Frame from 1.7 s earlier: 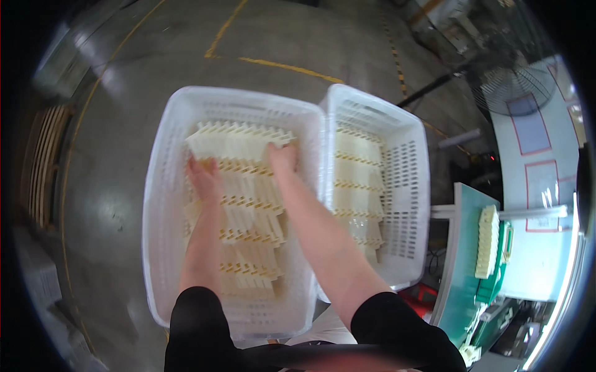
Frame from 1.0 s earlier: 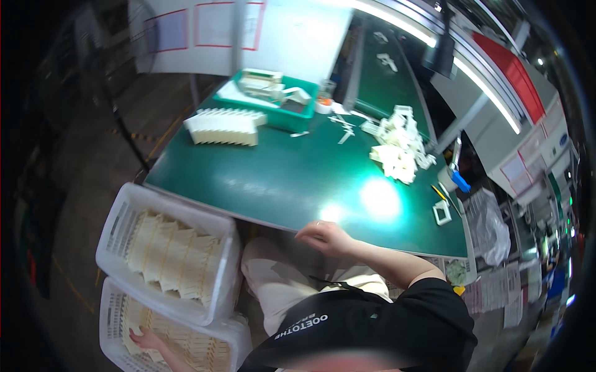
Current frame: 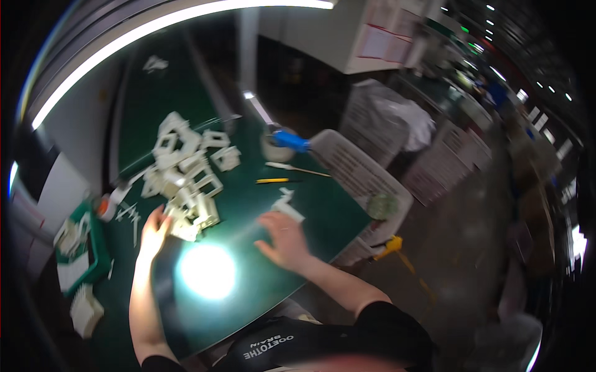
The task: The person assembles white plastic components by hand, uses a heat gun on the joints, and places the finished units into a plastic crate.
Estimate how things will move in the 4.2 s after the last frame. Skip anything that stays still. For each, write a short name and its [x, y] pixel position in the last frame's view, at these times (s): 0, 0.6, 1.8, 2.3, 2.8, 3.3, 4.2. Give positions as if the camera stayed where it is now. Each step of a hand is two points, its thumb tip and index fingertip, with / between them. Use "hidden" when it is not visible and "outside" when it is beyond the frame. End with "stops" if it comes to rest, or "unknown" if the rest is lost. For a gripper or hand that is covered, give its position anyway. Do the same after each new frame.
white plastic frame part: [287, 206] [287, 206] [287, 206] [287, 206] [293, 215] [214, 272] [187, 276]
white plastic frame part: [182, 224] [174, 258] [179, 272] [184, 279] [188, 279] [183, 280] [171, 285]
white plastic frame part: hidden [218, 250] [217, 247] [184, 275] [193, 274] [190, 276] [181, 280]
left hand: [169, 219]/[164, 215] [164, 256]/[169, 254] [198, 275]/[189, 259] [211, 283]/[192, 263] [216, 285]/[191, 264] [213, 285]/[185, 265] [167, 257]/[152, 230]
right hand: [260, 245]/[261, 221] [220, 257]/[216, 246] [244, 228]/[231, 222] [217, 262]/[203, 255] [297, 231]/[300, 228] [245, 288]/[233, 285] [216, 208]/[212, 202]

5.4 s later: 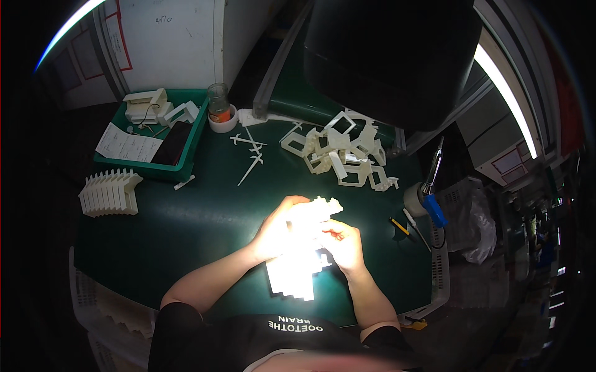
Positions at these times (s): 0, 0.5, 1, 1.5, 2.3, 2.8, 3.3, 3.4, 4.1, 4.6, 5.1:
white plastic frame part: [300, 219] [252, 229] [242, 268] [265, 272] [253, 282] stops
white plastic frame part: hidden [353, 180] [353, 180] [353, 180] [356, 206] [300, 197] [303, 200] [302, 205] [299, 207] stops
white plastic frame part: hidden hidden hidden [338, 165] [338, 165] [339, 165] [334, 206] [318, 206] [313, 209] stops
white plastic frame part: hidden hidden hidden hidden hidden hidden [312, 161] [312, 161] [326, 185] [325, 205] [324, 210]
left hand: [313, 237]/[308, 205] [269, 236]/[261, 209] [252, 266]/[241, 240] [257, 259]/[264, 247] [281, 218]/[290, 209] [307, 205]/[298, 177] [311, 215]/[301, 181] stops
right hand: [317, 238]/[314, 228] [333, 258]/[331, 245] [302, 305]/[304, 286] [327, 298]/[323, 295] [355, 219]/[357, 216] [336, 175]/[343, 161] [322, 210]/[316, 208] [314, 212]/[308, 209] [319, 205]/[320, 198] [322, 207]/[321, 206] [320, 214]/[319, 209]

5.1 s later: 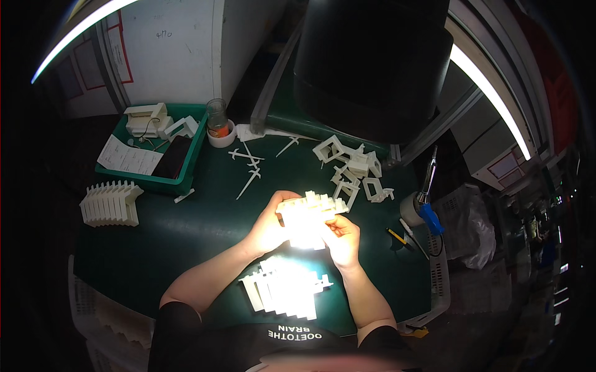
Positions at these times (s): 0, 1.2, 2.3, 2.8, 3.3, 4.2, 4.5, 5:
white plastic frame part: [251, 293] [255, 291] [250, 290] [236, 290] [231, 291] stops
white plastic frame part: [346, 193] [346, 193] [346, 193] [346, 193] [346, 193] [295, 213] [291, 215] [294, 229]
white plastic frame part: hidden [345, 195] [345, 195] [345, 195] [345, 195] [341, 194] [322, 211] [313, 229]
left hand: [308, 229]/[300, 197] [258, 274]/[257, 250] [310, 331]/[315, 292] [231, 277]/[234, 262] [218, 274]/[221, 253] [302, 225]/[298, 202] [297, 225]/[293, 201] [302, 246]/[301, 215]
right hand: [317, 225]/[316, 220] [339, 297]/[336, 297] [319, 329]/[321, 318] [346, 315]/[343, 311] [338, 312]/[336, 302] [345, 200]/[350, 199] [314, 226]/[315, 223] [306, 253]/[304, 247]

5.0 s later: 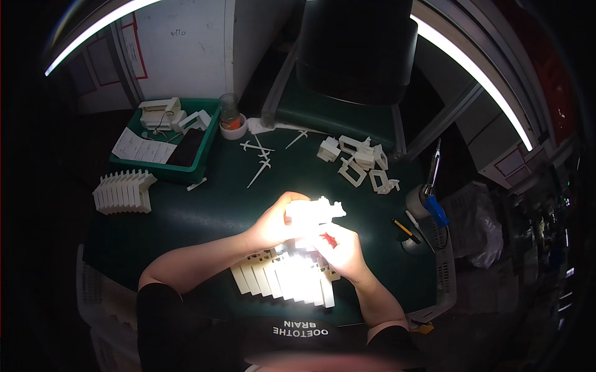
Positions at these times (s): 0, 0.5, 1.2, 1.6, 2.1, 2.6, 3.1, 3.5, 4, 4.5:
white plastic frame part: [239, 278] [239, 278] [219, 277] stops
white plastic frame part: [301, 217] [299, 223] [322, 285] [322, 285] [322, 285] hidden hidden hidden hidden hidden
white plastic frame part: [319, 217] [317, 224] [331, 285] stops
white plastic frame part: [352, 172] [352, 172] [352, 172] [348, 176] [288, 185] [289, 189] [290, 194] [289, 196] [292, 189] [295, 199]
white plastic frame part: [329, 150] [329, 150] [329, 150] [329, 150] [331, 147] [304, 189] [304, 195] [302, 196] [307, 189] [308, 200]
white plastic frame part: hidden hidden hidden [350, 148] [350, 148] [350, 148] [347, 146] [347, 148] [319, 190] [321, 200]
left hand: [309, 233]/[308, 203] [307, 239]/[306, 209] [227, 274]/[214, 251] [251, 218]/[254, 194] [297, 187]/[288, 176] [301, 187]/[302, 180] [304, 204]/[294, 181] [303, 206]/[294, 183] [305, 190]/[297, 171] [315, 210]/[299, 173]
right hand: [312, 239]/[310, 234] [310, 249]/[309, 243] [336, 237]/[332, 235] [346, 189]/[351, 182] [332, 148]/[339, 138] [306, 218]/[304, 208] [339, 152]/[347, 134] [338, 156]/[339, 149] [323, 216]/[326, 202] [322, 226]/[318, 222]

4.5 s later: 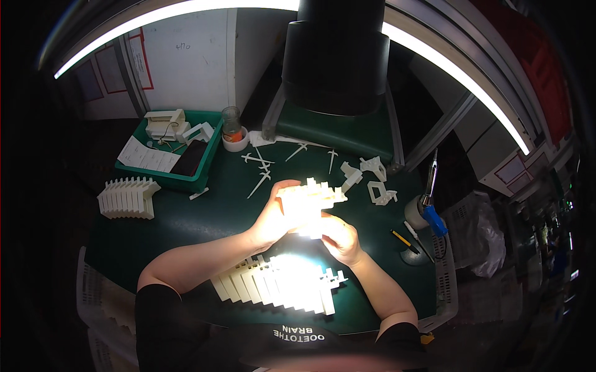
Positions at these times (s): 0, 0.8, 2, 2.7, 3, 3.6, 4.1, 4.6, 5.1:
white plastic frame part: [221, 287] hidden hidden hidden hidden [206, 285] stops
white plastic frame part: [319, 208] [361, 300] [366, 296] [362, 295] [361, 290] [344, 291] stops
white plastic frame part: [351, 177] [351, 177] [351, 177] [351, 177] [351, 177] [351, 177] [340, 180] [283, 183] [283, 192]
white plastic frame part: [373, 167] [373, 167] [373, 167] [373, 167] [373, 167] [373, 167] [373, 167] [371, 162] [358, 163]
left hand: [311, 217]/[298, 182] [351, 304]/[357, 288] [318, 307]/[339, 285] [318, 311]/[341, 283] [346, 300]/[351, 266] [199, 276]/[197, 262] [255, 218]/[262, 205] [285, 180]/[283, 184] [288, 193]/[280, 186]
right hand: [319, 233]/[315, 229] [357, 324]/[358, 318] [350, 313]/[354, 306] [350, 314]/[353, 307] [349, 310]/[351, 307] [345, 257]/[344, 253] [346, 183]/[344, 172] [357, 171]/[366, 151] [368, 162]/[366, 157]

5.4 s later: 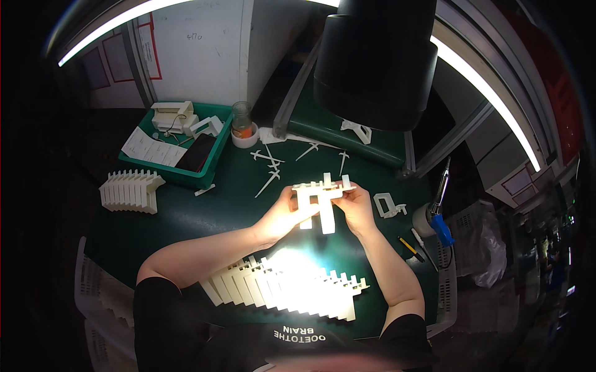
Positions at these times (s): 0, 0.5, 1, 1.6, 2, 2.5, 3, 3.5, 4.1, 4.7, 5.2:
white plastic frame part: [305, 201] [304, 209] [305, 206] [314, 232] [362, 252] hidden hidden hidden hidden hidden hidden
white plastic frame part: [329, 202] [319, 209] [320, 207] [325, 235] [373, 254] hidden hidden hidden hidden hidden hidden
white plastic frame part: [388, 206] [389, 203] [337, 217] [337, 242] [385, 259] [375, 310] [376, 308] [376, 308] hidden hidden hidden
white plastic frame part: [357, 130] [357, 130] [357, 130] [357, 130] [357, 130] [357, 130] [357, 130] [352, 183] [392, 312] [379, 307] hidden
bunch of thin white plastic sprues: [270, 166] [270, 166] [270, 166] [270, 166] [270, 166] [270, 166] [270, 166] [270, 166] [270, 166] [267, 170] [273, 187]
thin white plastic sprue: [343, 160] [343, 160] [343, 160] [343, 160] [343, 160] [343, 160] [343, 160] [343, 160] [343, 160] [343, 160] [326, 154]
left hand: [315, 207]/[306, 192] [316, 222]/[307, 196] [313, 210]/[309, 194] [329, 247]/[323, 215] [372, 261]/[360, 235] [362, 313]/[369, 289] [294, 292]/[303, 278] [252, 280]/[258, 269] [207, 218]/[209, 206] [261, 161]/[269, 153] [271, 191]/[267, 179]
right hand: [331, 196]/[331, 186] [373, 199]/[379, 194] [342, 236]/[339, 234] [341, 252]/[338, 245] [366, 289]/[377, 274] [363, 328]/[370, 318] [382, 314]/[389, 303] [355, 195]/[356, 187] [399, 315]/[398, 312] [384, 245]/[384, 239] [316, 158]/[315, 155]

